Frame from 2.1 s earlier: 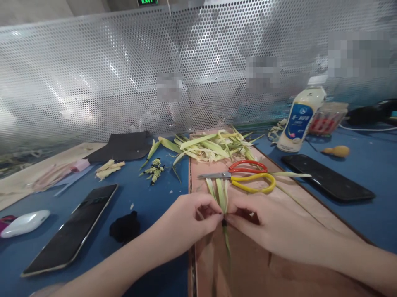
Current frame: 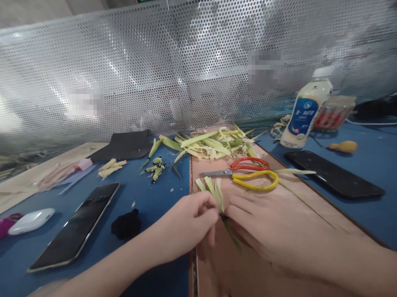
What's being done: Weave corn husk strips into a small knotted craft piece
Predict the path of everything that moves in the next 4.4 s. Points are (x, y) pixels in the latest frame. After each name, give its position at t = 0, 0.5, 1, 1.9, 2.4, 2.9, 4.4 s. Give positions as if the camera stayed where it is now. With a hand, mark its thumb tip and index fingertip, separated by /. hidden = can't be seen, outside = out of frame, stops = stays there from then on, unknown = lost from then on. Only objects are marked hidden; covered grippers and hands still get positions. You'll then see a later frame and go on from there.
left hand: (219, 212)/(218, 222) (242, 235)/(222, 240) (228, 220)/(219, 233) (229, 202)/(220, 224) (224, 203)/(216, 224) (222, 210)/(219, 210) (225, 235)/(228, 214)
right hand: (247, 218)/(230, 215) (239, 226)/(238, 233) (244, 227)/(237, 230) (246, 226)/(242, 228) (244, 211)/(237, 212) (238, 207)/(238, 216) (234, 220)/(238, 224)

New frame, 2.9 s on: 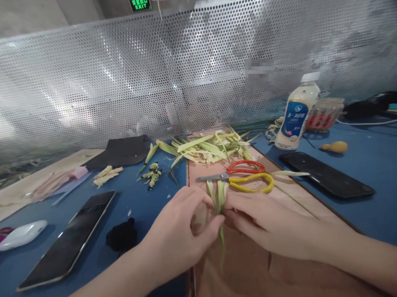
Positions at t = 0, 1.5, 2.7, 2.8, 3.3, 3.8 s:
corn husk strip bundle tied with black thread: (220, 212) (220, 218) stops
left hand: (218, 217)/(215, 216) (221, 242)/(225, 219) (225, 235)/(223, 237) (224, 233)/(223, 237) (216, 224)/(220, 232) (218, 236)/(217, 235)
right hand: (234, 212)/(235, 221) (231, 226)/(235, 229) (227, 220)/(225, 235) (228, 220)/(228, 234) (235, 224)/(237, 228) (224, 223)/(228, 230)

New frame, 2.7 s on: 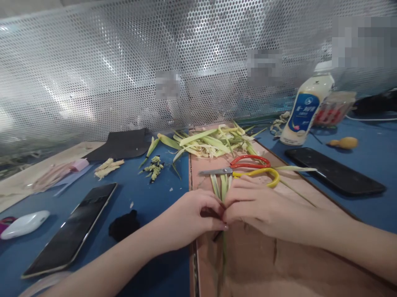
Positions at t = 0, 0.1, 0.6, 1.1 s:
left hand: (230, 229)/(227, 230) (229, 227)/(227, 231) (220, 218)/(224, 225) (222, 229)/(222, 228)
right hand: (232, 213)/(230, 229) (233, 213)/(233, 227) (240, 218)/(241, 222) (228, 216)/(232, 224)

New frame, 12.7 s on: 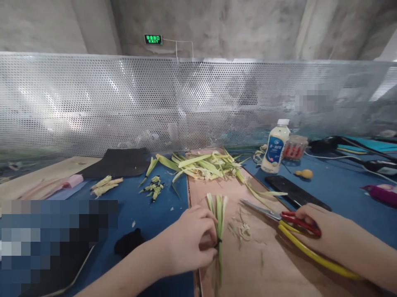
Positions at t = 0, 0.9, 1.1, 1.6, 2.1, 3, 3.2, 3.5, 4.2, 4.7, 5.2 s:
corn husk strip bundle tied with black thread: (220, 236) (217, 228) (216, 229) (215, 233) (216, 234) (217, 237) (218, 237) (218, 237) (218, 236) (219, 238) (218, 241)
left hand: (213, 254)/(215, 248) (211, 233)/(211, 232) (211, 232)/(210, 230) (210, 235)/(214, 230) (212, 223)/(210, 228) (209, 233)/(211, 246) (212, 236)/(210, 244) (212, 237)/(211, 239) (212, 241)/(211, 234) (217, 237)/(202, 251) (212, 247)/(208, 256)

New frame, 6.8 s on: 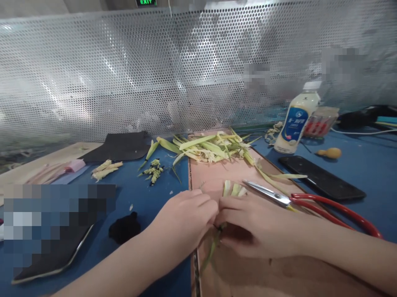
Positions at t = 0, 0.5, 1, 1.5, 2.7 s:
corn husk strip bundle tied with black thread: (219, 228) (214, 221) (214, 226) (211, 218) (213, 225)
left hand: (213, 216)/(207, 226) (213, 214)/(207, 222) (211, 208)/(207, 222) (204, 219)/(206, 219) (207, 220)/(205, 228)

